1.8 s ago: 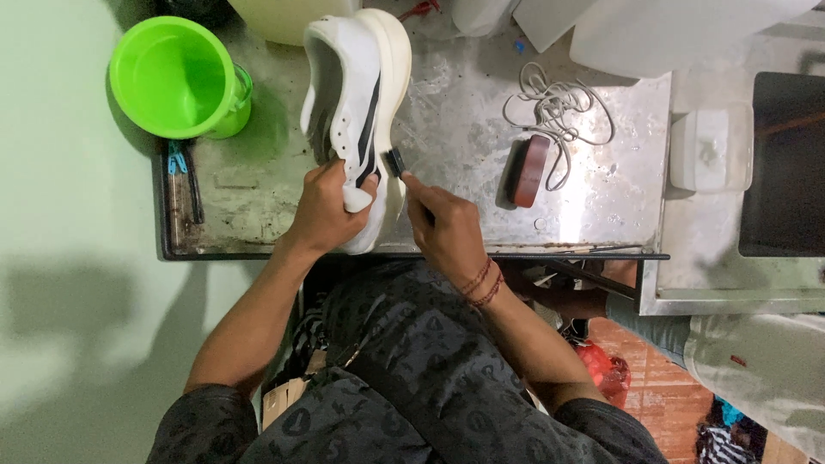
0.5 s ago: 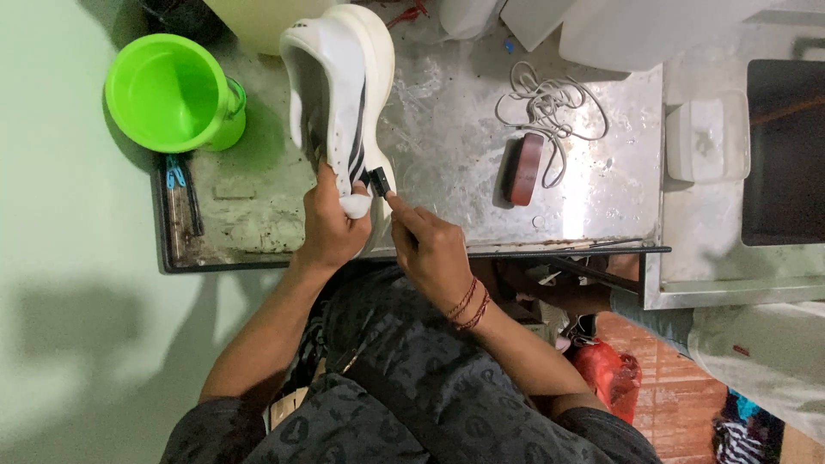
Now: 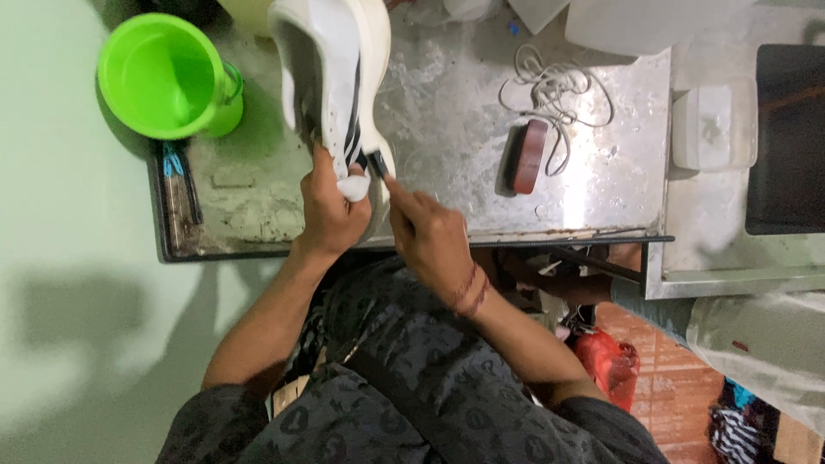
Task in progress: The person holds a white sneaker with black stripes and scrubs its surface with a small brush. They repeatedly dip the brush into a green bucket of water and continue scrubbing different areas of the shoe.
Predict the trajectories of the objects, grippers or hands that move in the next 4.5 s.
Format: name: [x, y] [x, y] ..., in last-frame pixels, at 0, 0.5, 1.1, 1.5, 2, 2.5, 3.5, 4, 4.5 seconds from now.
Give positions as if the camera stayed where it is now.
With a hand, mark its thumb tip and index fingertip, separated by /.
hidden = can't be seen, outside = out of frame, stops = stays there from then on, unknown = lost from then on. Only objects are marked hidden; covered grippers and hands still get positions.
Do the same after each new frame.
white sneaker with black stripes: [340, 101] [333, 103] [327, 101] [332, 100] [354, 121] [350, 131] [329, 119] [321, 118] [319, 125]
small black brush: [384, 175] [381, 185] [380, 170] [375, 169] [443, 149] [454, 169] [364, 184] [357, 180] [352, 174]
left hand: [351, 164]/[345, 141] [346, 165]/[334, 126] [338, 168]/[328, 128] [344, 168]/[336, 138] [358, 152]/[354, 132] [406, 133]/[350, 114] [333, 130]/[327, 142] [319, 129]/[315, 131] [315, 131]/[309, 160]
right hand: [397, 204]/[384, 182] [393, 212]/[381, 190] [393, 200]/[379, 180] [391, 198]/[375, 175] [450, 166]/[444, 149] [461, 181]/[457, 167] [372, 207]/[362, 185] [364, 200]/[354, 179] [357, 195]/[350, 176]

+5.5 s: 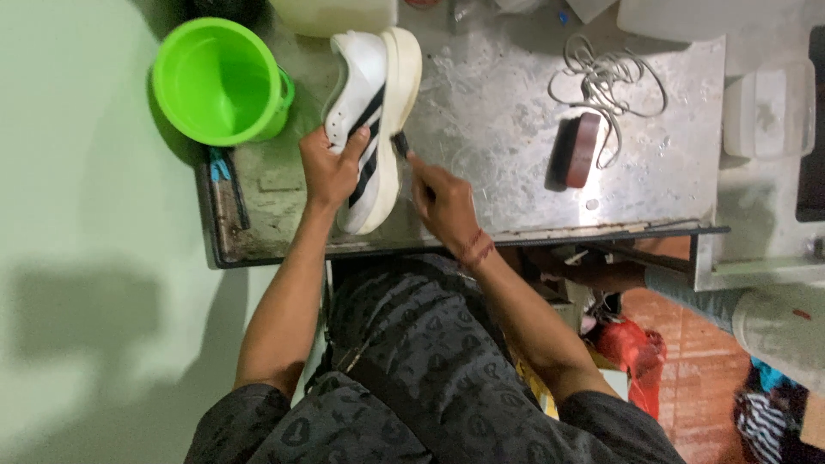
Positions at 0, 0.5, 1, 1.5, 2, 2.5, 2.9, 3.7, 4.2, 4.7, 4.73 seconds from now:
white sneaker with black stripes: [374, 129] [380, 131] [361, 140] [369, 134] [402, 130] [392, 127] [391, 123] [395, 138] [391, 140] [409, 134] [406, 130]
small black brush: [409, 156] [769, 133] [755, 133] [724, 126] [452, 166] [435, 140] [443, 159] [456, 165] [442, 141] [448, 132] [446, 129]
left hand: [362, 128]/[358, 145] [376, 136]/[359, 126] [366, 154]/[353, 136] [369, 152]/[365, 153] [398, 138]/[398, 142] [386, 125]/[386, 119] [383, 124]/[382, 122] [402, 153]/[390, 168] [394, 156]/[394, 158] [411, 147]/[413, 129] [408, 146]/[408, 129]
right hand: [419, 179]/[407, 155] [760, 153]/[770, 141] [759, 144]/[755, 135] [716, 145]/[716, 141] [469, 186]/[459, 168] [452, 160]/[442, 143] [459, 178]/[446, 165] [466, 172]/[455, 163] [452, 150]/[444, 146] [456, 134]/[451, 129] [455, 139]/[450, 135]

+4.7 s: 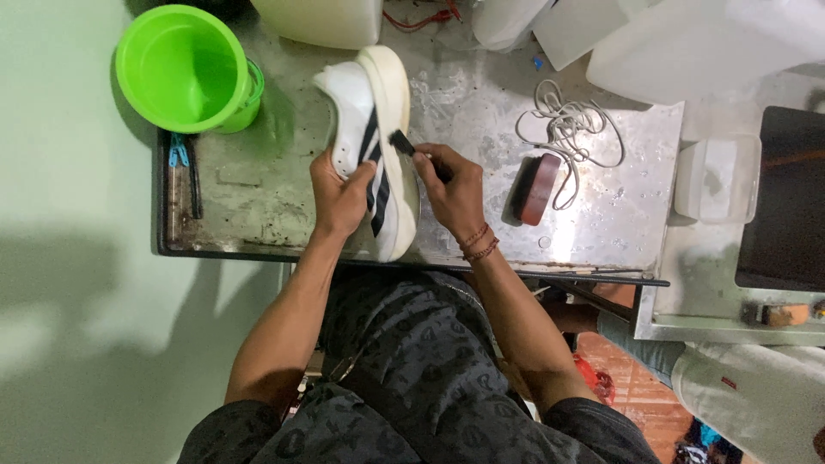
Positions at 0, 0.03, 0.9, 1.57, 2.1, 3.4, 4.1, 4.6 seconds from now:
white sneaker with black stripes: [374, 148] [371, 144] [374, 149] [374, 153] [360, 133] [356, 127] [346, 125] [363, 139]
small black brush: [414, 152] [412, 150] [419, 155] [424, 168] [414, 205] [420, 167] [418, 185] [427, 153]
left hand: [374, 161]/[377, 144] [371, 159]/[373, 143] [371, 162]/[373, 145] [368, 165]/[368, 149] [359, 157]/[360, 142] [363, 171]/[363, 172] [349, 157]/[343, 146] [370, 167]/[364, 155]
right hand: [420, 155]/[417, 149] [419, 160]/[415, 155] [426, 155]/[420, 156] [428, 174]/[424, 168] [419, 208]/[415, 201] [424, 170]/[420, 165] [418, 183]/[418, 176] [425, 158]/[423, 152]

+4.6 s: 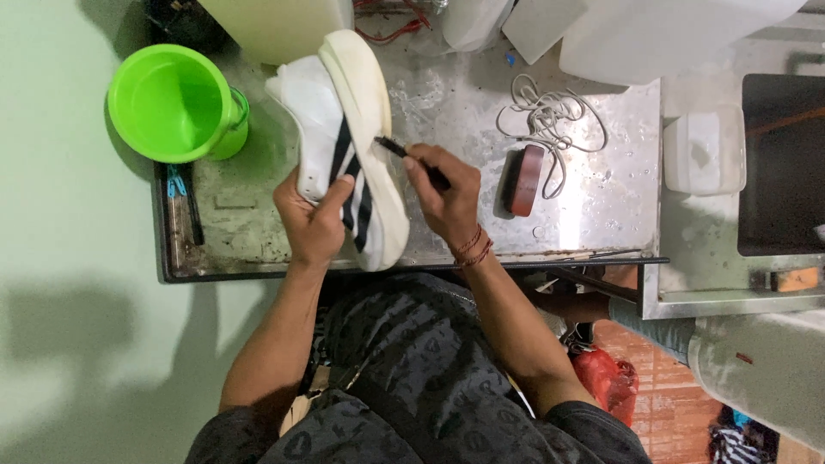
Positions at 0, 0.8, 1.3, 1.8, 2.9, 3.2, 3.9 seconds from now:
small black brush: [407, 156] [403, 176] [409, 146] [403, 167] [418, 149] [412, 175] [408, 169]
right hand: [406, 160]/[403, 155] [402, 177]/[401, 174] [409, 148]/[408, 147] [404, 168]/[404, 165] [421, 150]/[419, 143] [413, 178]/[413, 176] [410, 173]/[406, 172]

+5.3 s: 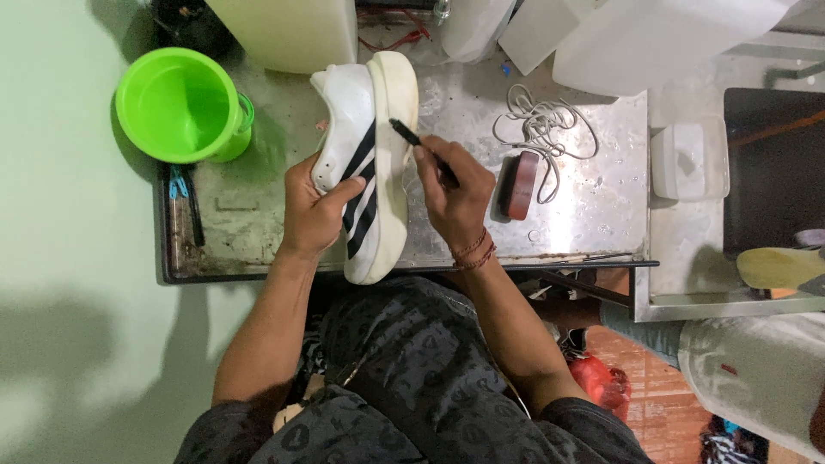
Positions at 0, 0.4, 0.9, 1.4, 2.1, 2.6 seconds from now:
white sneaker with black stripes: [366, 164] [349, 140] [363, 157] [351, 154] [368, 162] [371, 154]
small black brush: [418, 143] [407, 173] [414, 149] [401, 186] [411, 163] [411, 157]
left hand: [363, 175]/[363, 156] [346, 169]/[340, 153] [356, 175]/[352, 157] [350, 171]/[344, 148] [357, 175]/[359, 167] [370, 168]/[376, 167]
right hand: [422, 147]/[416, 141] [408, 175]/[406, 176] [416, 153]/[412, 150] [403, 192]/[403, 186] [412, 167]/[413, 170] [416, 167]/[417, 167]

